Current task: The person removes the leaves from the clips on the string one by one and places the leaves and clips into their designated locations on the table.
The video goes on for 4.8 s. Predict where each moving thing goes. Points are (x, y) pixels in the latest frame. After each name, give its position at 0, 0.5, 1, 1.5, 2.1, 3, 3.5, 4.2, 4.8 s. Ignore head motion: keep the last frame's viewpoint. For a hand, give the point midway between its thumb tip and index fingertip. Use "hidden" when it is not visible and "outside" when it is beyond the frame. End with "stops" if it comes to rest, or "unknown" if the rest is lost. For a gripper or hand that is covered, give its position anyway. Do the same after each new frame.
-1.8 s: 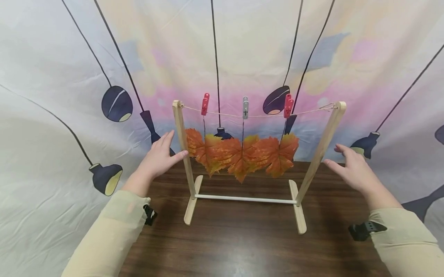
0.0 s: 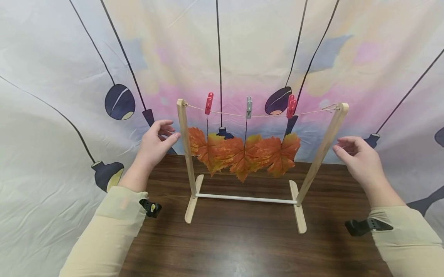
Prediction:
left hand: (170, 128) (172, 128) (177, 127) (182, 122) (193, 119) (208, 114) (213, 113) (222, 110) (231, 110)
right hand: (333, 144) (328, 143) (323, 144) (316, 143) (310, 143) (302, 138) (298, 137) (292, 134) (287, 132)

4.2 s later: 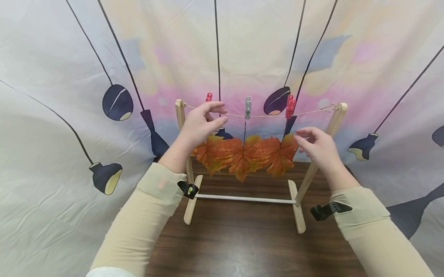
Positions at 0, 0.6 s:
left hand: (221, 110) (231, 110)

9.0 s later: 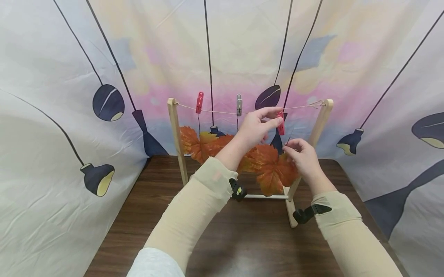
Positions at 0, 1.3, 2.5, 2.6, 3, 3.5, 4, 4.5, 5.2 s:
red clothespin: (280, 124) (269, 154) (254, 172) (252, 173) (248, 174) (244, 178) (238, 183) (233, 188) (227, 191)
orange maple leaf: (273, 170) (272, 187) (274, 191) (274, 191) (274, 193) (273, 196) (274, 198) (275, 201) (276, 205)
left hand: (278, 113) (261, 150) (246, 168) (245, 169) (240, 173) (236, 176) (230, 182) (225, 186) (220, 189)
right hand: (280, 147) (285, 168) (292, 178) (293, 178) (294, 180) (295, 183) (296, 186) (296, 190) (297, 195)

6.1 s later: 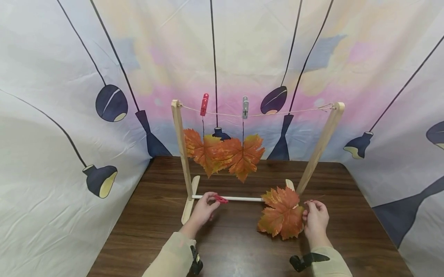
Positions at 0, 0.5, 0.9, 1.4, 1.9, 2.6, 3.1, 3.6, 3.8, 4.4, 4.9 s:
red clothespin: (221, 199) (221, 202) (217, 204) (215, 207) (213, 209) (210, 210) stops
orange maple leaf: (282, 212) (281, 212) (281, 213) (282, 216) (281, 216) (280, 219) (279, 222) (280, 226) stops
left hand: (213, 199) (213, 201) (209, 204) (206, 207) (205, 209) (202, 211) stops
right hand: (305, 202) (303, 202) (304, 204) (305, 205) (303, 207) (303, 210) (303, 214) (304, 219) (304, 220) stops

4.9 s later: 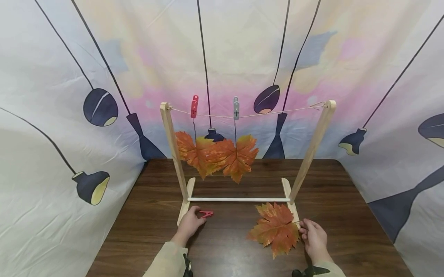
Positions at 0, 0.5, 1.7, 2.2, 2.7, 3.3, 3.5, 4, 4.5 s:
left hand: (197, 215) (196, 212) (196, 202) (196, 198) (196, 194) (197, 187) (196, 186) (194, 178) (194, 174)
right hand: (302, 221) (304, 222) (303, 205) (294, 199) (293, 195) (288, 190) (287, 189) (285, 182) (281, 179)

